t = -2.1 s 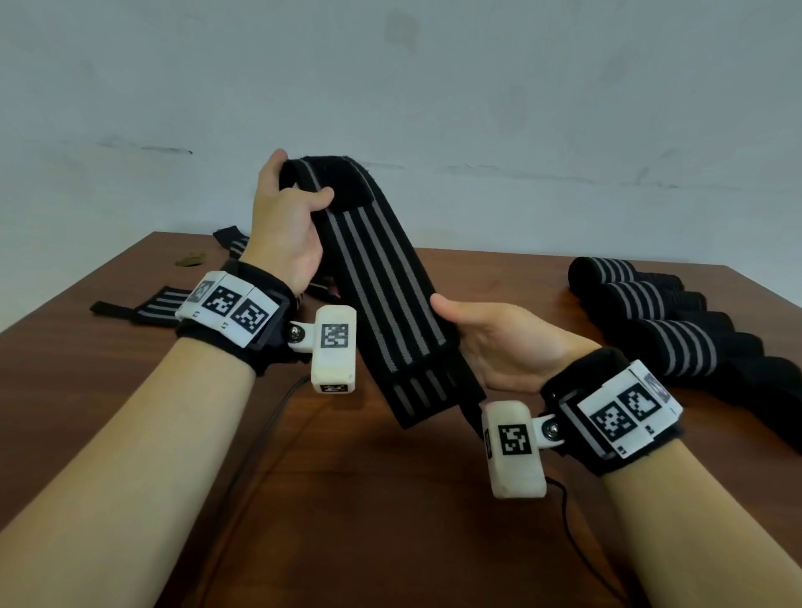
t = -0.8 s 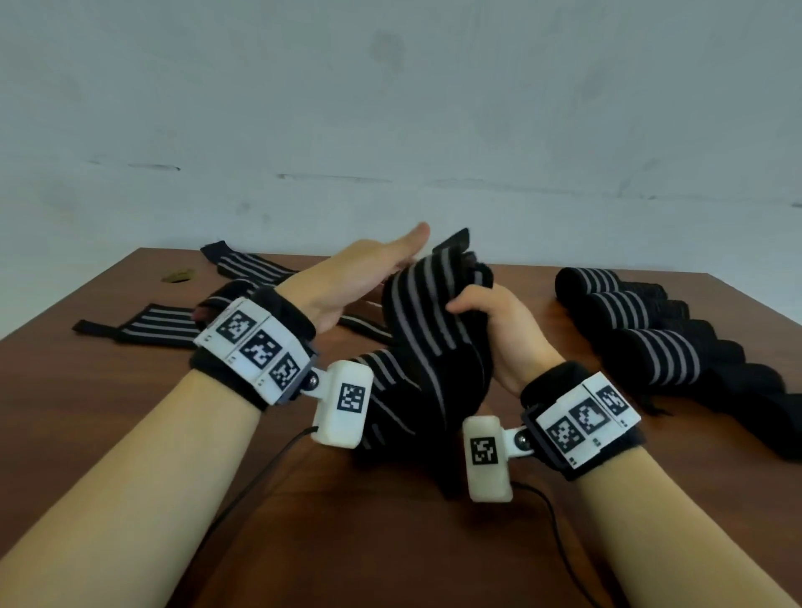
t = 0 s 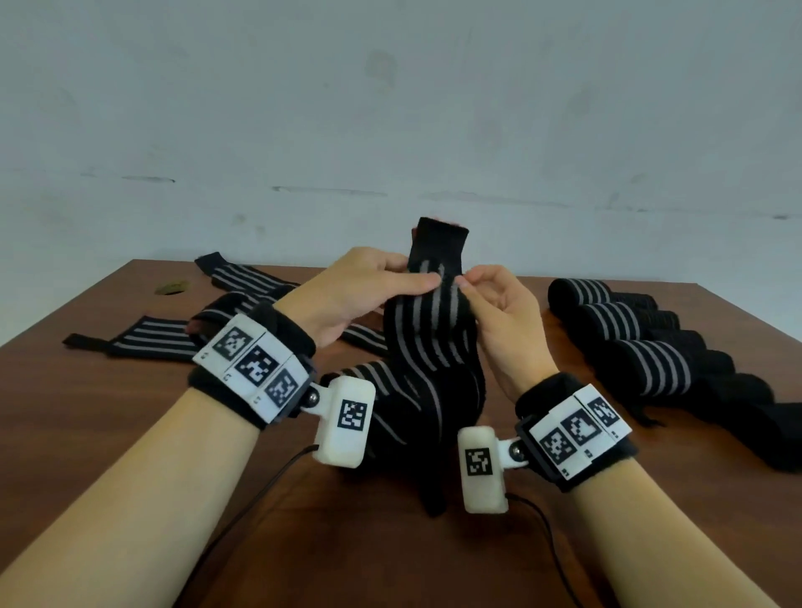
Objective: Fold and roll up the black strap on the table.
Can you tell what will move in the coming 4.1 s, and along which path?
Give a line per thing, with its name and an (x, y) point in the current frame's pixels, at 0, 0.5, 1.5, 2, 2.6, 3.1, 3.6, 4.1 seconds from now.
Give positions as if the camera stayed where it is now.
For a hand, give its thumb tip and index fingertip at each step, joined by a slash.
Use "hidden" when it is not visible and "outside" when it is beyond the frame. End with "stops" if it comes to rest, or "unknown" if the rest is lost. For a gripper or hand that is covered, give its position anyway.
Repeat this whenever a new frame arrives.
black grey-striped doubled strap: (429, 364) (428, 369) (421, 364) (424, 366) (430, 383) (428, 388) (434, 369) (412, 328)
left hand: (438, 276)/(441, 281) (421, 247)/(437, 277) (397, 256)/(421, 275) (420, 251)/(424, 282) (444, 343)/(449, 314) (451, 344)/(441, 344) (450, 304)/(454, 296) (391, 228)/(388, 228)
right hand: (457, 281)/(460, 283) (437, 304)/(449, 300) (452, 293)/(454, 297) (443, 293)/(445, 293) (451, 298)/(450, 281) (457, 294)/(454, 278) (476, 263)/(450, 271) (419, 330)/(396, 312)

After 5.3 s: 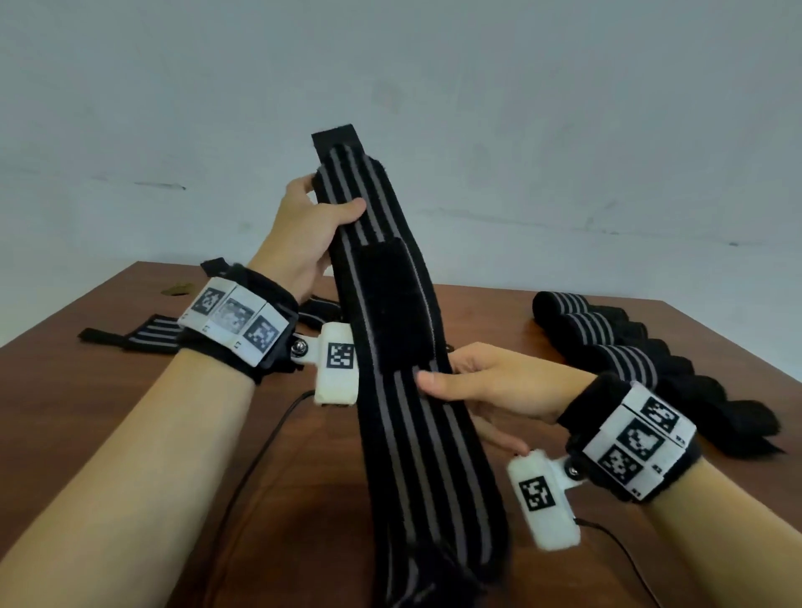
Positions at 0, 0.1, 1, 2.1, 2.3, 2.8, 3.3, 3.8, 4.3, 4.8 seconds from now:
black grey-striped doubled strap: (407, 364) (406, 373) (398, 376) (405, 378) (397, 376) (398, 363) (391, 351) (382, 334) (383, 327) (364, 302)
left hand: (362, 203)/(333, 181) (380, 223)/(364, 205) (393, 278)/(405, 298) (393, 244)/(408, 282) (394, 253)/(409, 279) (396, 251)/(389, 242) (372, 217)/(414, 260) (366, 222)/(366, 234) (363, 225)/(346, 211) (333, 218)/(300, 198)
right hand: (423, 371)/(424, 427) (429, 343)/(421, 416) (413, 286)/(408, 273) (407, 282)/(408, 263) (400, 290)/(396, 266) (407, 251)/(399, 241) (397, 277)/(402, 254) (369, 292)/(374, 274) (369, 309)/(373, 275) (369, 330)/(362, 296)

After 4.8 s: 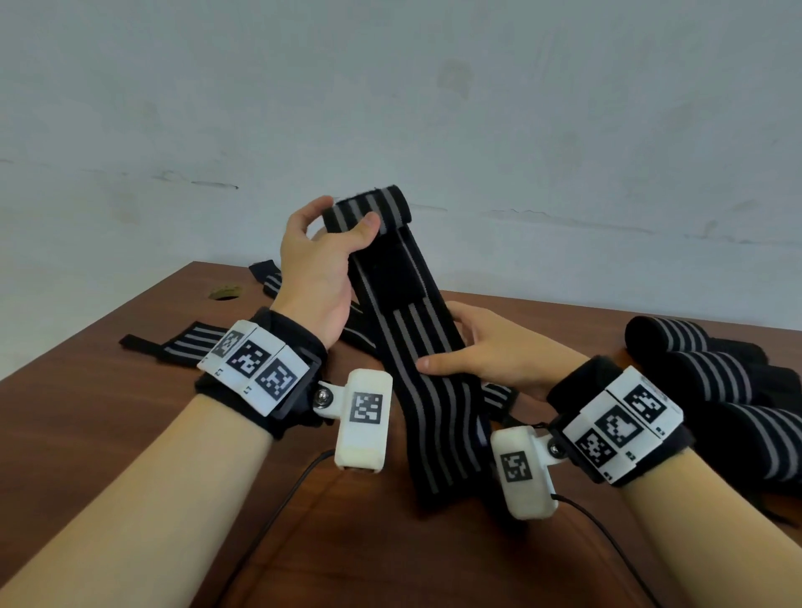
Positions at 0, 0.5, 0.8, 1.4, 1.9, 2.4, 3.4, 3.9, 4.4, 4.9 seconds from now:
black grey-striped doubled strap: (411, 328) (400, 334) (399, 323) (402, 320) (425, 331) (424, 348) (434, 342) (439, 345) (439, 319) (454, 305)
left hand: (377, 224)/(341, 199) (372, 230)/(333, 198) (375, 222)/(334, 190) (410, 243)/(391, 210) (450, 281)/(440, 243) (441, 234)/(455, 278) (436, 252)/(447, 276) (445, 271)/(456, 285) (445, 259)/(439, 275) (433, 238)/(455, 292)
right hand: (414, 366)/(410, 318) (440, 416)/(393, 335) (413, 402)/(406, 329) (428, 295)/(442, 263) (461, 271)/(460, 248) (442, 309)/(448, 268) (448, 330)/(447, 257) (461, 270)/(436, 285) (449, 292)/(448, 272) (464, 336)/(464, 269)

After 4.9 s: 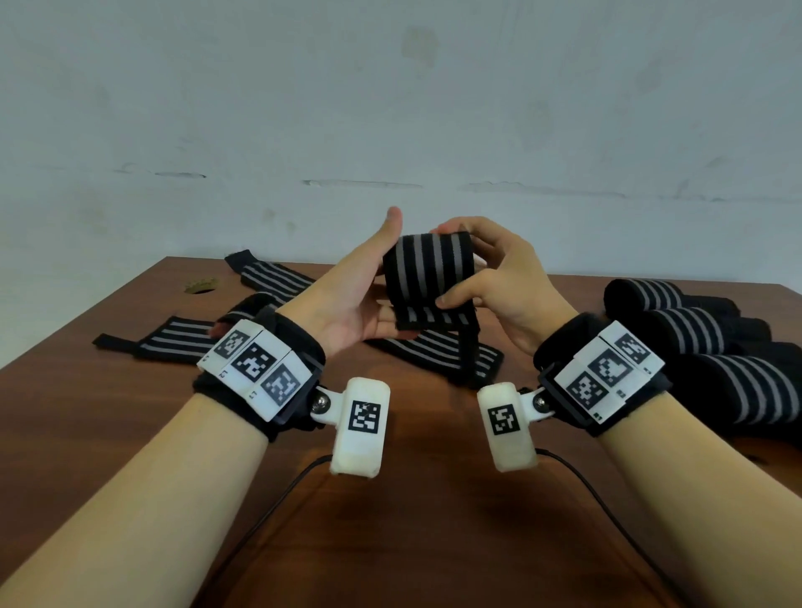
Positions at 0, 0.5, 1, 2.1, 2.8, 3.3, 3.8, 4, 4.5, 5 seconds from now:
black grey-striped doubled strap: (430, 278) (431, 267) (449, 268) outside hidden hidden hidden hidden hidden outside
black grey-striped strap: (420, 347) (420, 347) (420, 347) (420, 347) (420, 347) (298, 309) (375, 407) stops
black grey-striped strap with reddish tab: (188, 337) (188, 337) (188, 337) (188, 337) (188, 337) (223, 344) (246, 342) (240, 351) (283, 321) (260, 317)
left hand: (403, 211)/(431, 265) (420, 254)/(424, 250) (443, 278)/(421, 240) outside/(760, 433) (588, 316)/(543, 319) (244, 297)/(237, 303) (309, 304)/(308, 301) (312, 299)/(326, 310) (321, 265)/(318, 272) (279, 257)/(287, 279)
right hand: (442, 308)/(438, 240) (430, 265)/(422, 257) (450, 295)/(461, 243) outside (570, 286)/(557, 310) (350, 366)/(372, 323) (295, 346)/(314, 291) (328, 320)/(340, 306) (337, 306)/(340, 307) (343, 297)/(354, 257)

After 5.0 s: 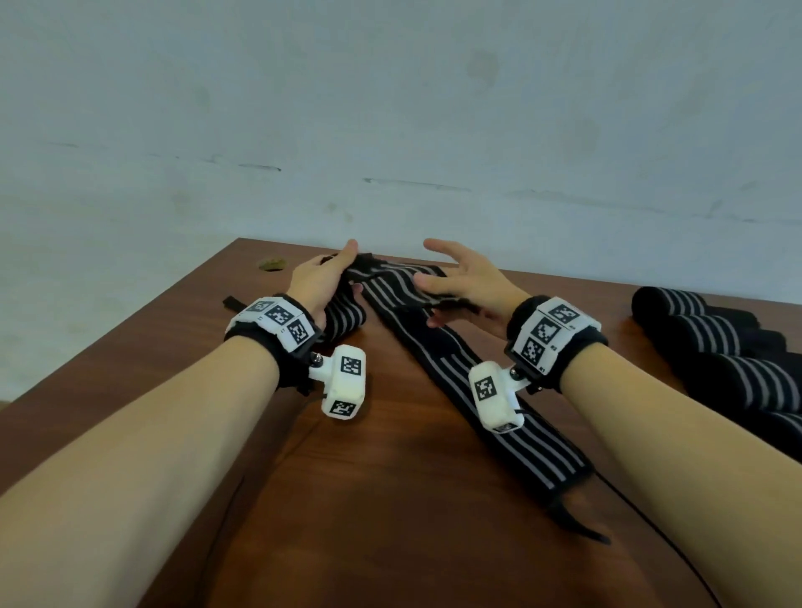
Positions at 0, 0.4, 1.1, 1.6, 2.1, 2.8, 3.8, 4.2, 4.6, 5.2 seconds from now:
black grey-striped strap: (449, 357) (449, 357) (491, 407) (491, 386) (516, 353) (543, 331) (509, 301) (510, 310) (512, 313) (523, 314)
black grey-striped strap with reddish tab: (370, 286) (395, 293) (362, 275) (381, 270) (458, 261) (461, 258) (446, 293) (448, 301) (449, 304) (458, 310)
left hand: (357, 244)/(360, 263) (392, 320)/(426, 270) (360, 228)/(366, 228) (386, 234)/(392, 245) (508, 189)/(505, 214) (458, 204)/(475, 223) (485, 207)/(501, 207) (501, 207)/(512, 220) (498, 227)/(512, 227) (521, 230)/(518, 244)
right hand: (415, 280)/(421, 248) (425, 258)/(408, 268) (426, 362)/(463, 347) (429, 321)/(443, 310) (528, 190)/(502, 219) (540, 212)/(534, 200) (511, 200)/(506, 198) (523, 192)/(508, 197) (521, 195)/(513, 196) (503, 208)/(503, 207)

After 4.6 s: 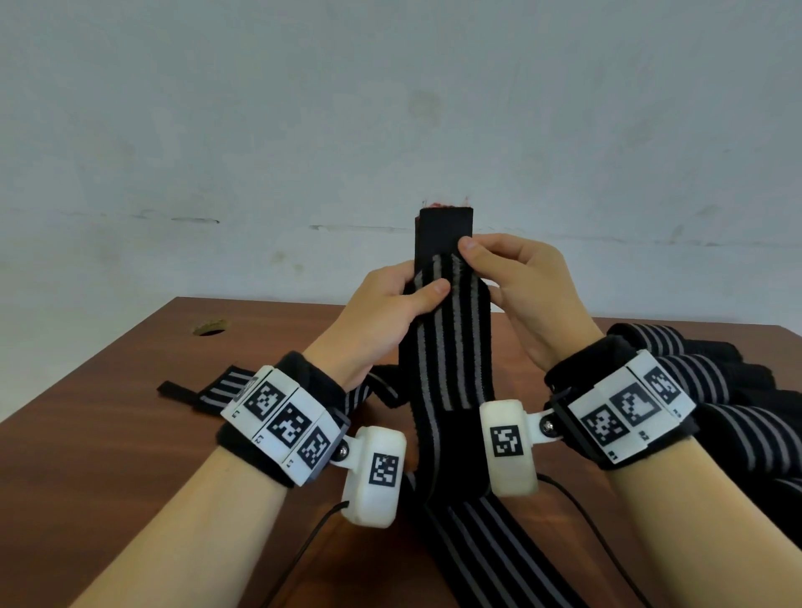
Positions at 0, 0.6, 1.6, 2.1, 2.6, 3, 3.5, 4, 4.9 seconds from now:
black grey-striped strap: (451, 411) (454, 421) (447, 425) (451, 394) (460, 400) (455, 412) stops
left hand: (442, 282)/(459, 281) (468, 286)/(466, 300) (462, 301)/(463, 291) (448, 262)/(431, 256) (450, 291)/(467, 308) (420, 272)/(441, 285) (432, 249)/(442, 285) (423, 267)/(434, 277) (433, 287)/(436, 282)
right hand: (465, 244)/(458, 245) (445, 261)/(446, 260) (472, 228)/(442, 244) (452, 260)/(440, 268) (473, 254)/(456, 244) (464, 271)/(450, 250) (456, 288)/(442, 260) (446, 292)/(439, 282) (454, 312)/(436, 282)

